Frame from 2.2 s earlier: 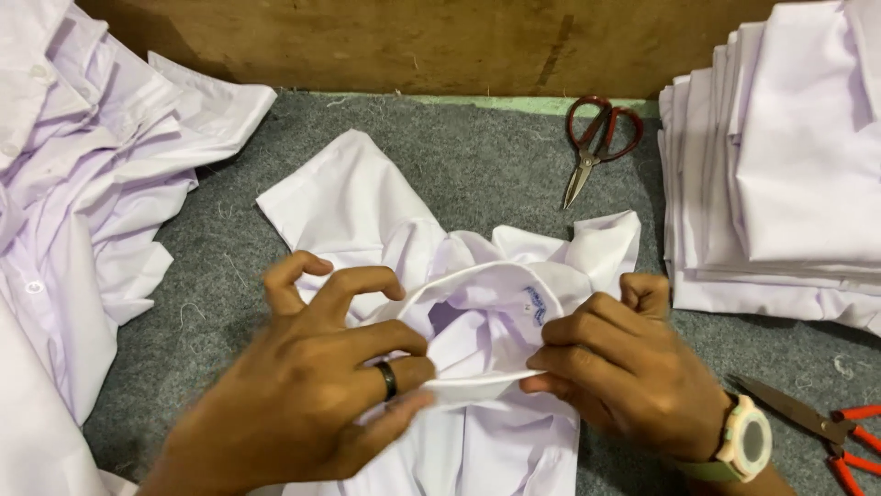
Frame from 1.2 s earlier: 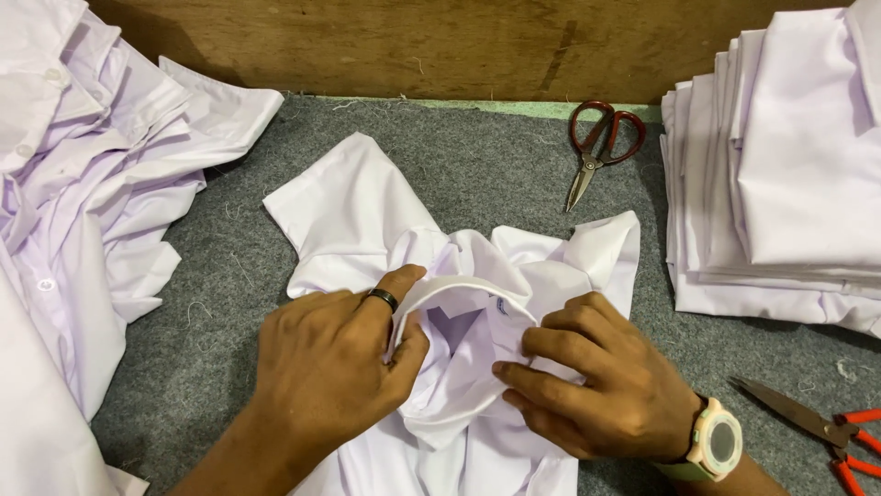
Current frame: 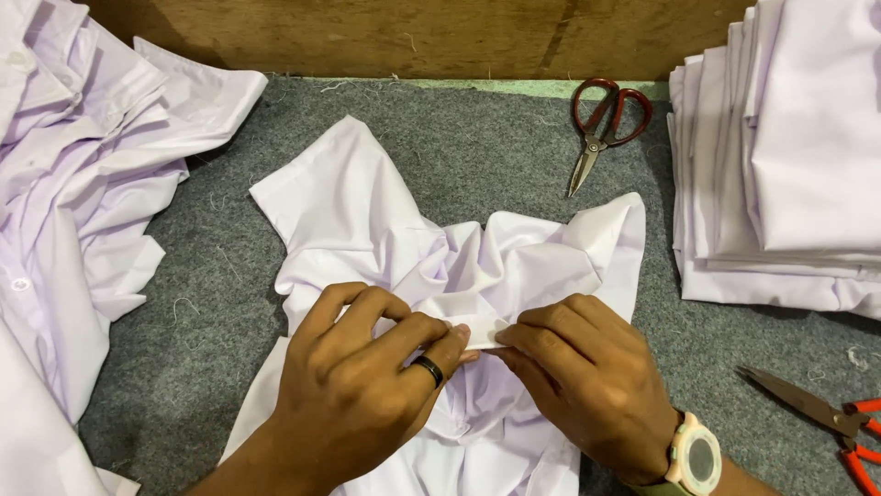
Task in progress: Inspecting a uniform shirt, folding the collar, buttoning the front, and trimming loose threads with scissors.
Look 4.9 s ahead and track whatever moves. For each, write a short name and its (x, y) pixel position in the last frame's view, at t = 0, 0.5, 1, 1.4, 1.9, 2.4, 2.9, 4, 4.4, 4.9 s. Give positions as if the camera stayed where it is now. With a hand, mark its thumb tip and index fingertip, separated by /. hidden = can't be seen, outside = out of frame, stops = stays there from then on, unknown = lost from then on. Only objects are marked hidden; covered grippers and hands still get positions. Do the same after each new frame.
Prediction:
left hand: (463, 323)/(453, 338) (458, 334)/(464, 337) (460, 336)/(462, 347) (463, 341)/(456, 356) (428, 314)/(423, 321) (451, 319)/(450, 324) (455, 348)/(456, 349) (437, 324)/(447, 332) (446, 339)/(428, 337) (421, 344)/(415, 336)
right hand: (495, 350)/(505, 337) (482, 357)/(491, 335) (491, 361)/(500, 348) (490, 362)/(502, 359) (506, 363)/(490, 317) (502, 353)/(489, 315) (495, 352)/(483, 325) (499, 360)/(504, 334) (502, 357)/(508, 334) (506, 350)/(515, 335)

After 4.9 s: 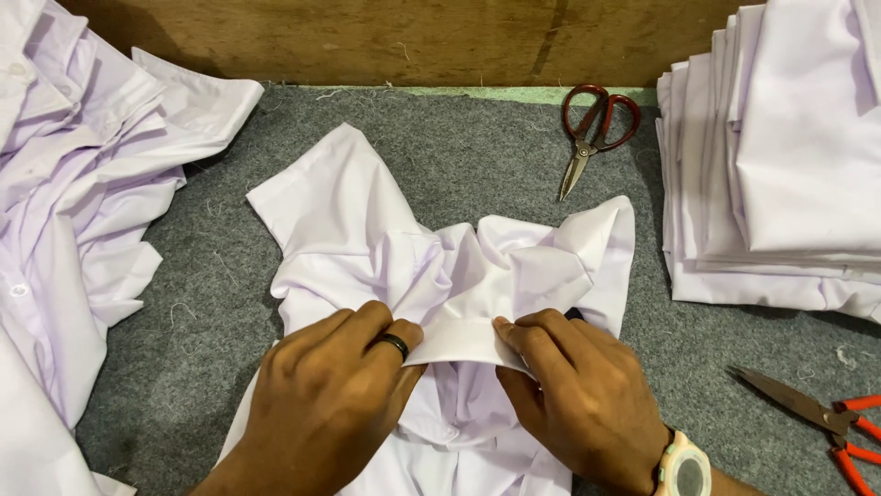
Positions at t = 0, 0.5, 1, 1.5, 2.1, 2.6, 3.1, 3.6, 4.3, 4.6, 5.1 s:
left hand: (415, 346)/(409, 338) (398, 333)/(403, 329) (410, 338)/(423, 310) (447, 422)/(459, 289) (448, 414)/(432, 238) (438, 367)/(416, 236) (425, 376)/(413, 323) (417, 370)/(385, 322) (416, 370)/(375, 354) (405, 352)/(390, 319) (391, 336)/(416, 310)
right hand: (498, 351)/(507, 336) (493, 358)/(490, 332) (494, 361)/(501, 327) (526, 318)/(526, 298) (557, 303)/(541, 245) (525, 345)/(518, 319) (520, 364)/(517, 304) (532, 370)/(573, 322) (546, 369)/(615, 340) (568, 348)/(626, 313) (579, 331)/(576, 295)

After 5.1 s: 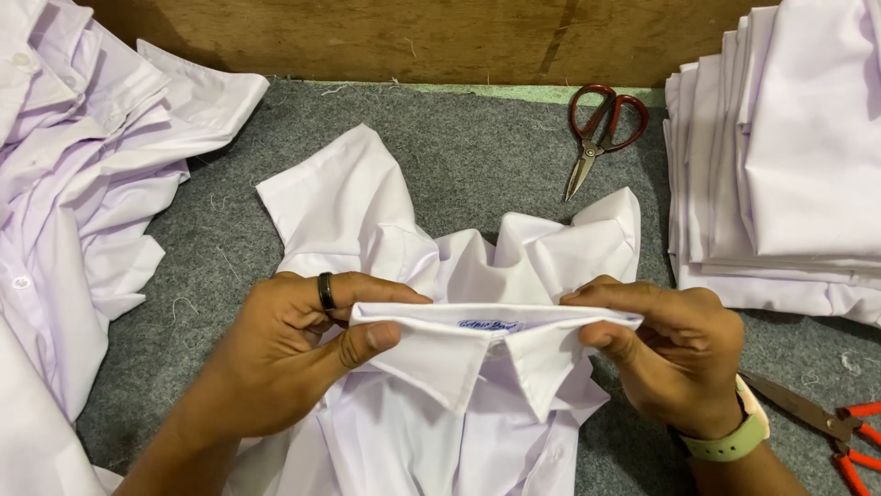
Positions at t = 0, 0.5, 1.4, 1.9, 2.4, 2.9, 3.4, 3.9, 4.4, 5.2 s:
left hand: (396, 334)/(421, 309) (387, 314)/(417, 296) (448, 368)/(453, 321) (467, 370)/(451, 348) (465, 370)/(450, 354) (437, 358)/(441, 313) (424, 334)/(419, 262) (416, 346)/(410, 260) (412, 334)/(401, 274) (414, 314)/(429, 308)
right hand: (585, 333)/(582, 296) (599, 307)/(583, 284) (504, 351)/(492, 315) (503, 365)/(486, 332) (515, 366)/(490, 339) (521, 333)/(519, 309) (546, 306)/(552, 288) (555, 299)/(562, 278) (547, 312)/(559, 273) (503, 353)/(509, 328)

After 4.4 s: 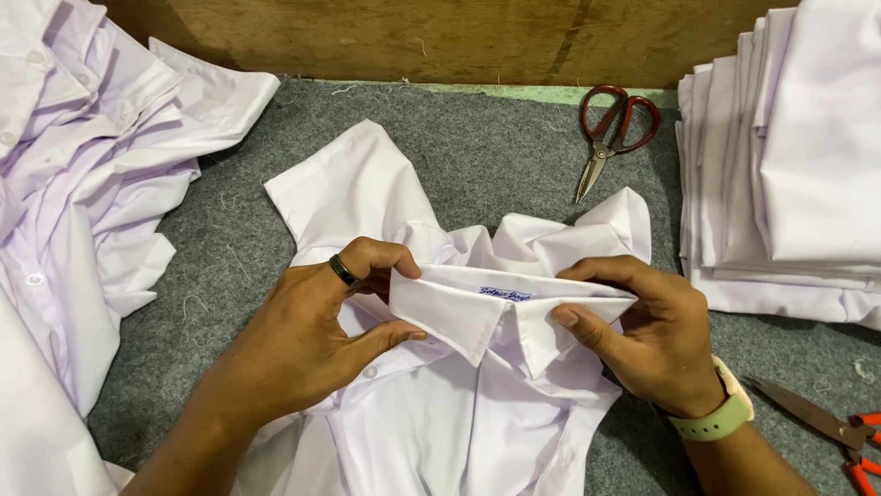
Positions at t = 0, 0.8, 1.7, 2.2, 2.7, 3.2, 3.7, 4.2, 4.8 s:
left hand: (422, 335)/(412, 274) (425, 315)/(441, 309) (464, 383)/(488, 359) (478, 405)/(453, 369) (477, 406)/(449, 364) (461, 380)/(453, 357) (451, 379)/(430, 355) (451, 385)/(405, 352) (444, 371)/(416, 340)
right hand: (557, 315)/(570, 275) (514, 355)/(520, 331) (500, 383)/(488, 372) (494, 384)/(488, 368) (481, 401)/(492, 378) (481, 393)/(495, 369) (485, 389)/(505, 350) (499, 386)/(542, 367) (510, 382)/(575, 372)

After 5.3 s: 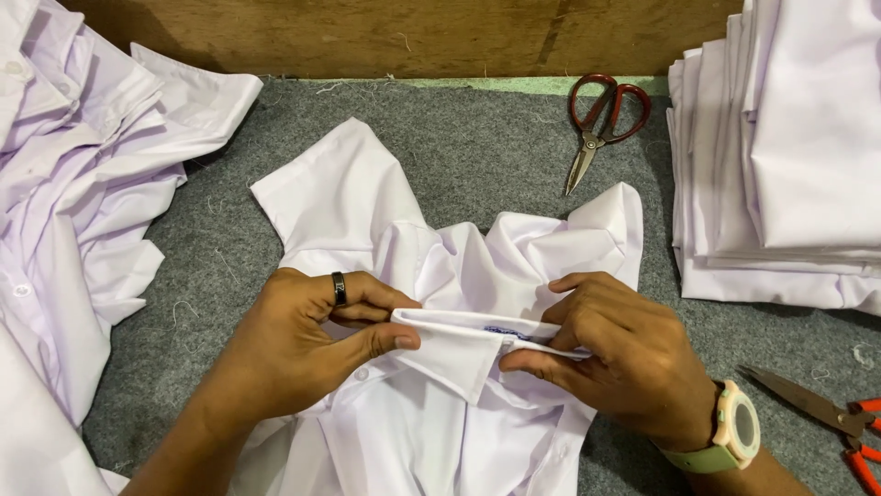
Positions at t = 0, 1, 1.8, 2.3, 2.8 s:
white short-sleeved uniform shirt: (454, 322) (452, 322) (455, 324) (451, 341) (452, 332)
left hand: (417, 346)/(417, 318) (419, 329)/(401, 315) (462, 359)/(447, 322) (442, 323)/(445, 319) (461, 381)/(451, 358)
right hand: (504, 369)/(571, 362) (520, 369)/(560, 292) (491, 333)/(486, 327) (460, 368)/(462, 337) (487, 380)/(494, 352)

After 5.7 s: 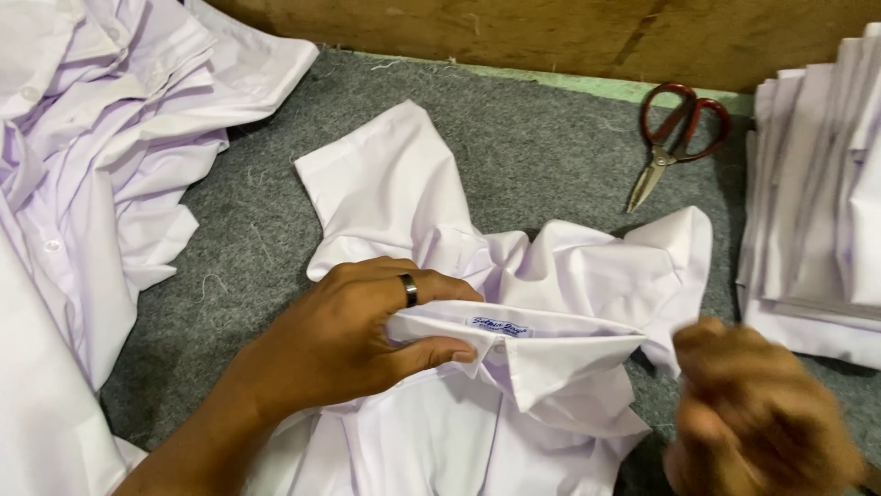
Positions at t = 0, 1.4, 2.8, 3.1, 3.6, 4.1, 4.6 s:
left hand: (464, 361)/(477, 298) (430, 279)/(398, 225) (469, 360)/(481, 360) (474, 361)/(486, 359) (431, 372)/(469, 356) (443, 311)/(447, 275) (500, 416)/(474, 390)
right hand: (701, 412)/(739, 424) (642, 331)/(636, 263) (554, 359)/(546, 335) (543, 362)/(544, 317) (573, 368)/(534, 296) (473, 432)/(487, 386) (517, 396)/(510, 395)

